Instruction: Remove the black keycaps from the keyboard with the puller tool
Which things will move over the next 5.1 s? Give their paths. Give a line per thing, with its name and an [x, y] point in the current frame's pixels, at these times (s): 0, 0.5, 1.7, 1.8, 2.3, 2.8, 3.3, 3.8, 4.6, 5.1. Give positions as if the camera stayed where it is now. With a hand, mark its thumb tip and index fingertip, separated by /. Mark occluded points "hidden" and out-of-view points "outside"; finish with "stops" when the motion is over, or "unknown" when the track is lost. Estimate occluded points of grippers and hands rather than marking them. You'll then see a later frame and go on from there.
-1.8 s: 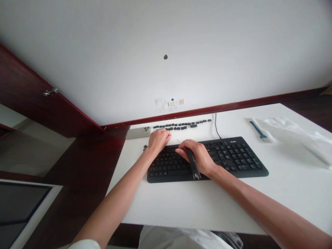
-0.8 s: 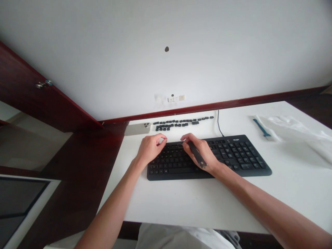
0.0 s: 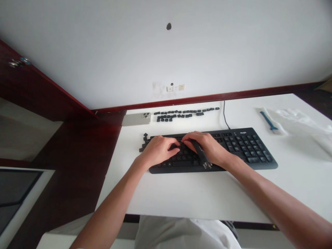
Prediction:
black-handled puller tool: [201, 154] [199, 146] [192, 176] [190, 177] [187, 175] [190, 175] [191, 176] [190, 177] [213, 147] [213, 148]
black keycap: hidden hidden hidden hidden hidden hidden hidden hidden [174, 146] [168, 136]
left hand: [178, 149]/[179, 147] [178, 150]/[179, 148] [176, 147]/[177, 147] [179, 149]/[180, 149] [178, 147]/[181, 147] [178, 147]/[180, 148] [179, 146]/[180, 149] [180, 146]/[181, 149] [180, 150]/[180, 150] [172, 138]/[174, 137]
right hand: [188, 143]/[184, 144] [187, 145]/[185, 146] [178, 159]/[182, 161] [177, 161]/[183, 161] [175, 161]/[185, 162] [177, 160]/[183, 162] [181, 158]/[182, 163] [181, 157]/[185, 164] [196, 133]/[203, 143] [196, 134]/[204, 143]

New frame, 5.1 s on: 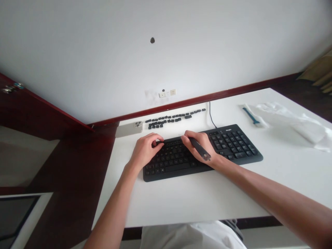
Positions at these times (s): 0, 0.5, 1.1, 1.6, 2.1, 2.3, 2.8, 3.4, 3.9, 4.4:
black-handled puller tool: [199, 149] [198, 150] [195, 151] [193, 145] [196, 148] [194, 147] [189, 140] [184, 152] [177, 148] [188, 179]
black keycap: [158, 142] [163, 131] [162, 125] stops
left hand: [162, 144]/[163, 143] [165, 133]/[166, 134] [165, 126]/[166, 126] [170, 145]/[169, 147] [171, 149]/[174, 151] [173, 151]/[174, 155] [171, 150]/[174, 152] [166, 151]/[173, 148] stops
right hand: [182, 137]/[191, 145] [183, 138]/[190, 146] [182, 140]/[189, 147] [183, 136]/[181, 132] [180, 143]/[179, 145] [179, 143]/[179, 146] [177, 144]/[178, 148] [182, 152]/[179, 154] [180, 147]/[176, 152] [175, 161]/[179, 163]

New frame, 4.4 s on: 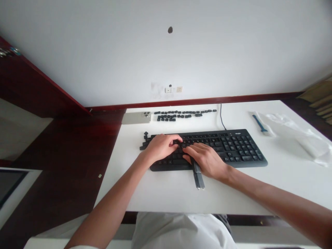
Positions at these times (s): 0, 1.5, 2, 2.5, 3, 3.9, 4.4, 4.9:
black-handled puller tool: [197, 174] [196, 176] [214, 156] [219, 156] [217, 157] [216, 157] [214, 157] [215, 148]
black keycap: hidden hidden hidden [180, 143] [181, 139] [178, 125] [176, 119] [177, 119]
left hand: [176, 145]/[183, 142] [187, 145]/[185, 147] [185, 139]/[185, 137] [186, 148]/[187, 145] [183, 143]/[186, 138] [180, 121]/[180, 121] [177, 121]/[178, 119] [190, 145]/[189, 140]
right hand: [186, 155]/[188, 157] [185, 157]/[190, 161] [197, 141]/[202, 148] [201, 140]/[207, 148] [200, 142]/[207, 149] [199, 144]/[207, 150] [198, 144]/[207, 150] [201, 135]/[198, 133]

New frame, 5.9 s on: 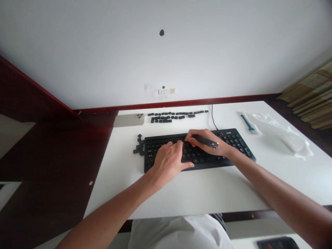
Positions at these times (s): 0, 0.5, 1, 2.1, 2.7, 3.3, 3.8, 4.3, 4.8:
black-handled puller tool: [204, 141] [196, 135] [191, 159] [193, 174] [191, 181] [194, 180] [211, 142] [211, 142] [203, 132]
left hand: [192, 165]/[182, 149] [192, 163]/[179, 145] [177, 146]/[177, 144] [186, 145]/[184, 147] [186, 147]/[183, 149] [185, 145]/[182, 148] [186, 144]/[184, 143] [194, 161]/[185, 147] [193, 166]/[184, 146]
right hand: [189, 139]/[190, 144] [187, 141]/[187, 144] [192, 147]/[187, 151] [183, 155]/[188, 158] [180, 160]/[186, 164] [183, 159]/[189, 165] [197, 131]/[195, 128] [195, 137]/[195, 143] [190, 139]/[191, 144]

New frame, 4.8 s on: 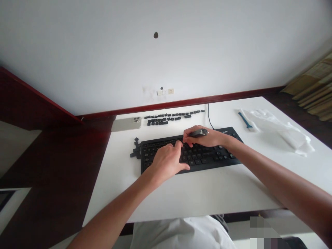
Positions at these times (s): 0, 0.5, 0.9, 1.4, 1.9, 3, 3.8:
black-handled puller tool: [198, 133] [192, 133] [193, 130] [194, 135] [191, 162] [193, 176] [198, 171]
left hand: [189, 168]/[181, 148] [189, 162]/[180, 147] [190, 169]/[182, 148] [189, 168]/[182, 149] [177, 150]/[179, 148] [182, 147]/[184, 149] [180, 148]/[185, 148]
right hand: [184, 141]/[187, 146] [184, 142]/[187, 145] [184, 141]/[188, 144] [186, 143]/[188, 146] [191, 150]/[186, 152] [180, 159]/[189, 160] [181, 159]/[185, 157]

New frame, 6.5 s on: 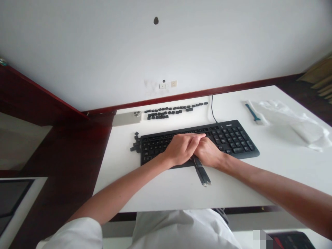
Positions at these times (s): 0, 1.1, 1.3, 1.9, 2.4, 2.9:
black keycap: hidden hidden [174, 126] [170, 124] [172, 120] [173, 116]
left hand: [200, 136]/[208, 137] [185, 141]/[184, 141] [175, 127]/[174, 128] [169, 122]/[169, 122] [175, 120]/[174, 121] [174, 114]/[173, 115]

